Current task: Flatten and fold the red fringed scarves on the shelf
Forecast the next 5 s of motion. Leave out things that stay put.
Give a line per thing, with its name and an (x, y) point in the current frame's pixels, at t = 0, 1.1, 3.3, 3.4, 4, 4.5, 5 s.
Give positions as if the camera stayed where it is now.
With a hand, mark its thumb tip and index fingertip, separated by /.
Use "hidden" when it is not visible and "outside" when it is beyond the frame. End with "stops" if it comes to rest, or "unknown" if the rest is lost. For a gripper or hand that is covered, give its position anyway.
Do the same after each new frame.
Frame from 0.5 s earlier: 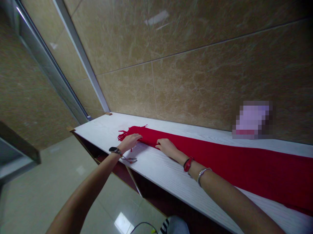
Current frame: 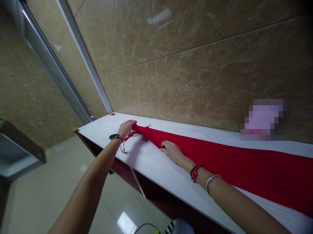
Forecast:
red fringed scarf: (230, 165) (226, 163) (246, 166) stops
left hand: (131, 126)/(136, 124) (122, 131)/(124, 124) (144, 141)/(145, 136) (149, 141)/(150, 134) (162, 141)/(163, 135) (162, 139)/(163, 133) (191, 146)/(190, 138)
right hand: (161, 149)/(161, 149) (161, 150)/(161, 150) (163, 160)/(160, 152) (163, 160)/(160, 152) (176, 145)/(175, 138) (227, 155)/(224, 146) (251, 159)/(245, 149)

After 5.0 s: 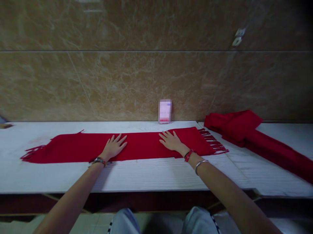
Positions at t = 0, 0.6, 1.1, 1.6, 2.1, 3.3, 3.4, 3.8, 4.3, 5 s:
red fringed scarf: (139, 146) (139, 146) (139, 146) (145, 141) (145, 140) (140, 140) (140, 140) (138, 141) (137, 140) (163, 119)
left hand: (126, 144)/(126, 136) (132, 140)/(132, 134) (138, 144)/(139, 140) (136, 151)/(145, 148) (140, 150)/(141, 148) (141, 132)/(142, 132) (142, 133)/(143, 133) (142, 134)/(142, 133) (140, 132)/(141, 132) (164, 107)/(165, 106)
right hand: (160, 140)/(159, 134) (184, 133)/(184, 128) (151, 152)/(147, 143) (159, 152)/(147, 147) (154, 149)/(153, 149) (146, 153)/(142, 149) (145, 153)/(142, 151) (143, 153)/(142, 154) (142, 154)/(140, 152) (180, 129)/(172, 123)

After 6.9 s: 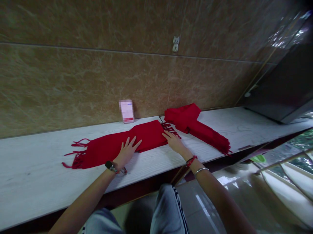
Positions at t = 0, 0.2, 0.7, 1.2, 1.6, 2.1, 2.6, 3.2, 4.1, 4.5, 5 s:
red fringed scarf: (134, 138) (134, 138) (134, 138) (134, 138) (134, 138) (134, 138) (134, 138) (123, 149) (131, 144) stops
left hand: (129, 149)/(141, 141) (128, 150)/(140, 140) (134, 150)/(144, 139) (139, 154)/(146, 140) (148, 134)/(144, 127) (146, 133)/(142, 127) (146, 134)/(141, 128) (103, 144)/(102, 139) (76, 147)/(76, 143) (92, 153)/(94, 146) (89, 154)/(91, 147)
right hand: (170, 140)/(163, 133) (171, 139)/(163, 134) (170, 140)/(164, 136) (171, 141)/(164, 137) (170, 137)/(164, 134) (160, 127)/(155, 123) (154, 129)/(153, 124) (136, 133)/(135, 127) (108, 143)/(108, 142) stops

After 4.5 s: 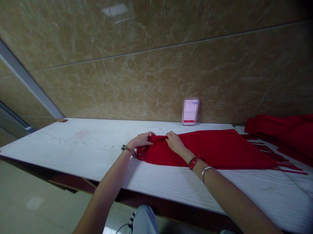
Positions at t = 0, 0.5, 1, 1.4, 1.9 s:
left hand: (153, 143)/(155, 137) (152, 143)/(153, 137) (151, 143)/(154, 136) (143, 134)/(144, 128) (149, 143)/(152, 139)

